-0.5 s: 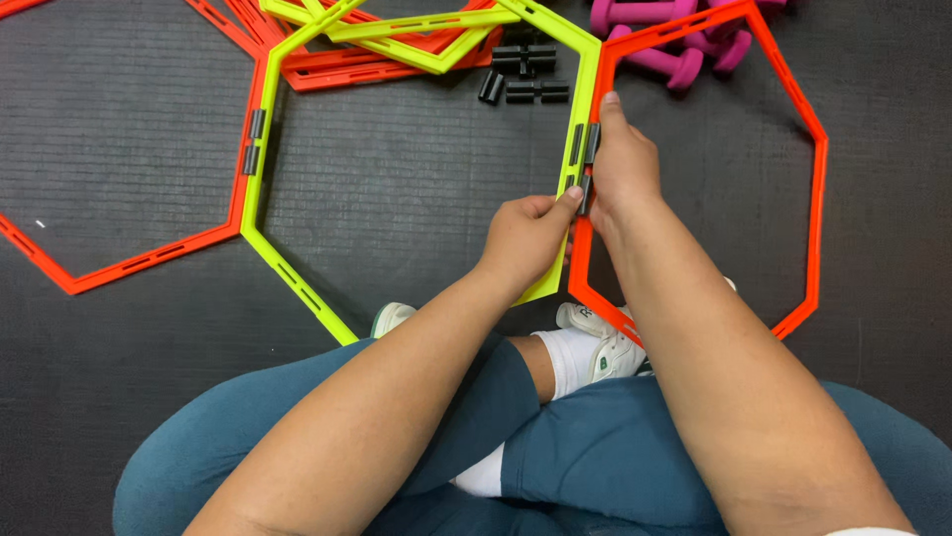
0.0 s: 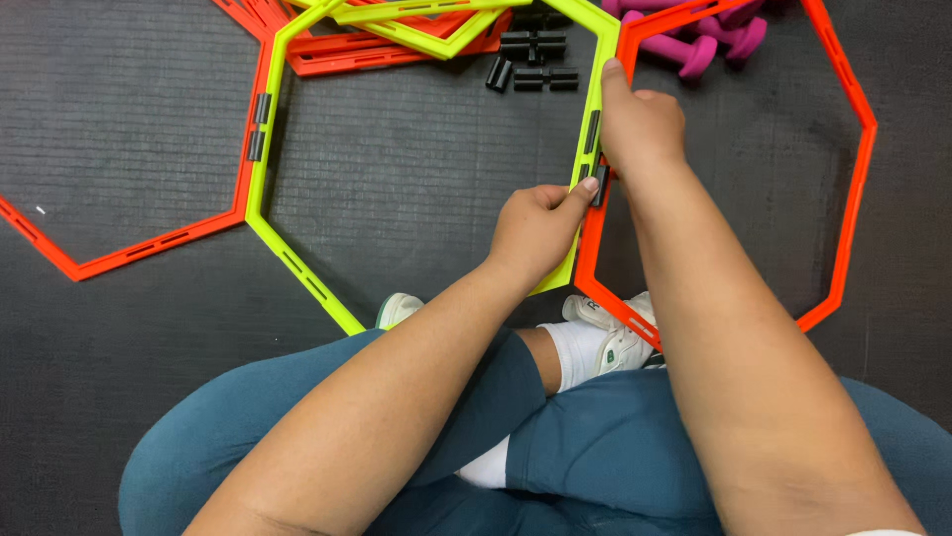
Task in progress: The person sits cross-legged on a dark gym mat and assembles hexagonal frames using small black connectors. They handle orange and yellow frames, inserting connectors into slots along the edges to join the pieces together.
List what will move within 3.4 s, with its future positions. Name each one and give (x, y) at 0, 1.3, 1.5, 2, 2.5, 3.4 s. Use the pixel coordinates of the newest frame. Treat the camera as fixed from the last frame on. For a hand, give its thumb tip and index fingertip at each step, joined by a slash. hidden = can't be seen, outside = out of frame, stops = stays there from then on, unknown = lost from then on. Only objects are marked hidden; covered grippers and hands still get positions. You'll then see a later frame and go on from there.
orange polygon frame with black connector: (723, 167) (706, 174) (704, 174) (711, 170) (718, 173) (720, 175)
left hand: (592, 182)/(597, 212) (589, 189)/(593, 208) (588, 187)/(598, 203) (588, 187)/(594, 187) (597, 184)/(588, 172) (587, 159)/(581, 204)
right hand: (607, 67)/(625, 123) (607, 57)/(605, 119) (615, 57)/(598, 119) (655, 49)/(617, 100) (627, 59)/(596, 125) (635, 68)/(611, 128)

